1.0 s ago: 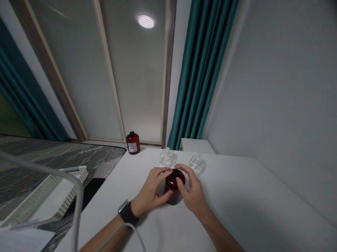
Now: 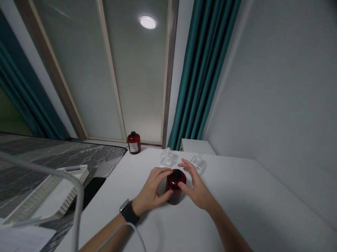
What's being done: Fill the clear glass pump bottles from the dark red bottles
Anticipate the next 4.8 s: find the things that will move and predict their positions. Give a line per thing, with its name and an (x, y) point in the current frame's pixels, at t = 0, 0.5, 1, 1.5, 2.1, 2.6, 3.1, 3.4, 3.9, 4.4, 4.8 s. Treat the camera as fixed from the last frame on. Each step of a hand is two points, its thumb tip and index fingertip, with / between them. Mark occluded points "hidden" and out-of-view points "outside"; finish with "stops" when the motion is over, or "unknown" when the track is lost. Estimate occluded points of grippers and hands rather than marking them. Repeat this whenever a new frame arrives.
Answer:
left hand: (171, 190)/(174, 173) (178, 175)/(177, 170) (179, 175)/(178, 172) (179, 175)/(176, 173) (178, 175)/(180, 172) (171, 176)/(177, 177) (176, 176)/(175, 170) (177, 175)/(173, 173) (177, 174)/(174, 173) (166, 168)/(171, 165) (164, 182)/(164, 170)
right hand: (180, 182)/(182, 160) (178, 187)/(183, 158) (178, 187)/(181, 159) (178, 188)/(181, 159) (178, 187)/(180, 159) (177, 187)/(180, 159) (174, 188)/(180, 159) (175, 188)/(180, 159) (173, 189)/(177, 161) (175, 188)/(177, 162) (174, 186)/(172, 167)

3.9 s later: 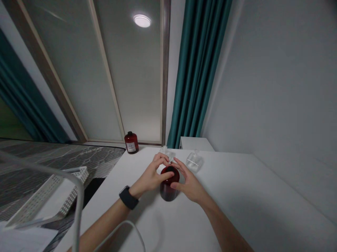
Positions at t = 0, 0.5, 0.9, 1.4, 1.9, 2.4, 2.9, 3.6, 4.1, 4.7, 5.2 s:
dark red bottle with black cap: (170, 183) (169, 182) (167, 182) (167, 180) (167, 179) (166, 182) (156, 181) (142, 159) (142, 150) (142, 145) (142, 145)
left hand: (172, 172)/(169, 170) (162, 165)/(166, 163) (160, 179)/(160, 168) (161, 184)/(161, 166) (163, 183)/(164, 167) (159, 179)/(163, 168) (141, 163)/(145, 163) (129, 162)/(132, 160) (122, 157)/(122, 154) (131, 155)/(124, 147) (134, 156)/(130, 149)
right hand: (169, 186)/(173, 158) (171, 185)/(172, 160) (169, 183)/(168, 165) (175, 175)/(169, 165) (176, 174)/(169, 166) (171, 171)/(163, 166) (159, 170)/(153, 170) (145, 150)/(144, 149) (143, 141)/(143, 139) (144, 137)/(141, 134) (144, 137)/(142, 134)

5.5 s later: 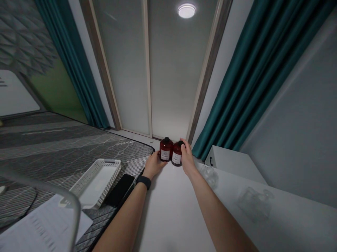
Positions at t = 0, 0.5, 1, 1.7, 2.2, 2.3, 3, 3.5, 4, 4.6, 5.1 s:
left hand: (165, 162)/(162, 152) (165, 161)/(162, 152) (164, 162)/(162, 152) (163, 161)/(161, 152) (163, 161)/(162, 152) (163, 161)/(162, 153) (162, 162)/(160, 151) (160, 159)/(158, 151) (178, 163)/(179, 160) (187, 188)/(192, 186) (192, 194)/(194, 180)
right hand: (182, 144)/(181, 140) (188, 151)/(183, 147) (187, 150)/(183, 146) (189, 149)/(181, 146) (189, 151)/(182, 147) (189, 152)/(182, 147) (188, 152)/(185, 148) (189, 157)/(184, 152) (202, 164)/(192, 155) (211, 182)/(213, 168) (208, 185)/(213, 165)

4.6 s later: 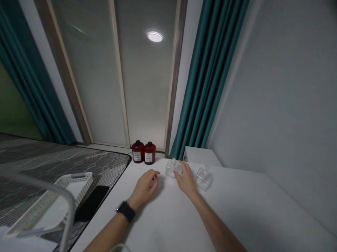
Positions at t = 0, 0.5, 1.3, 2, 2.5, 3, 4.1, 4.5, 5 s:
clear glass pump bottle: (173, 169) (171, 171) (171, 187) (170, 187) (170, 186) (169, 186) (154, 174) (136, 169) (133, 169)
clear glass pump bottle: (204, 178) (204, 178) (204, 178) (204, 178) (188, 187) hidden (169, 175) (150, 169) (147, 168)
left hand: (156, 179)/(161, 176) (160, 183)/(162, 171) (164, 193)/(168, 175) (164, 192)/(167, 174) (164, 193)/(167, 174) (168, 195)/(168, 174) (158, 182)/(151, 162) (140, 173)/(133, 160) (137, 173)/(130, 161)
right hand: (176, 171)/(177, 160) (173, 174)/(176, 158) (192, 184)/(188, 175) (203, 179)/(208, 169) (189, 194)/(189, 178) unknown

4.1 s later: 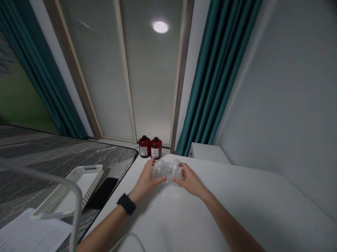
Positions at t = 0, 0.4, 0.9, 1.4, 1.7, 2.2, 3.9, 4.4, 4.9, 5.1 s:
clear glass pump bottle: (160, 169) (142, 163) (139, 163) (139, 163) (139, 163) (139, 163) (139, 163) (138, 161) stops
clear glass pump bottle: (175, 171) (156, 164) (153, 163) (153, 161) (152, 162) hidden (151, 162) stops
left hand: (164, 177)/(158, 157) (147, 168)/(139, 155) (143, 167)/(137, 155) (142, 169)/(137, 160) (142, 168)/(136, 158) (142, 168)/(137, 158) (143, 169)/(136, 156) (139, 162)/(136, 156) (170, 170)/(172, 167) (180, 183)/(182, 179)
right hand: (174, 180)/(176, 167) (154, 169)/(157, 158) (151, 168)/(154, 156) (150, 166)/(154, 156) (150, 165)/(154, 155) unknown

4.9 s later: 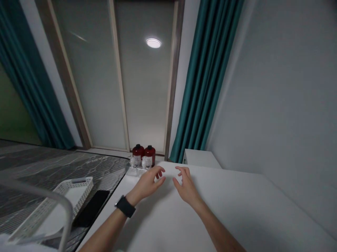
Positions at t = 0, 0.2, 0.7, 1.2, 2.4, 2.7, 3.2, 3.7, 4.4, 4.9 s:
left hand: (164, 178)/(165, 174) (173, 190)/(175, 186) (169, 197)/(171, 200) (169, 198)/(172, 201) (170, 199)/(173, 202) (171, 200)/(174, 203) (172, 202)/(175, 206) (172, 202)/(175, 206) (173, 203)/(176, 206) (174, 202)/(177, 204)
right hand: (175, 179)/(174, 169) (184, 186)/(182, 176) (185, 200)/(180, 195) (185, 200)/(180, 197) (186, 202)/(180, 194) (185, 204)/(179, 194) (184, 208)/(177, 197) stops

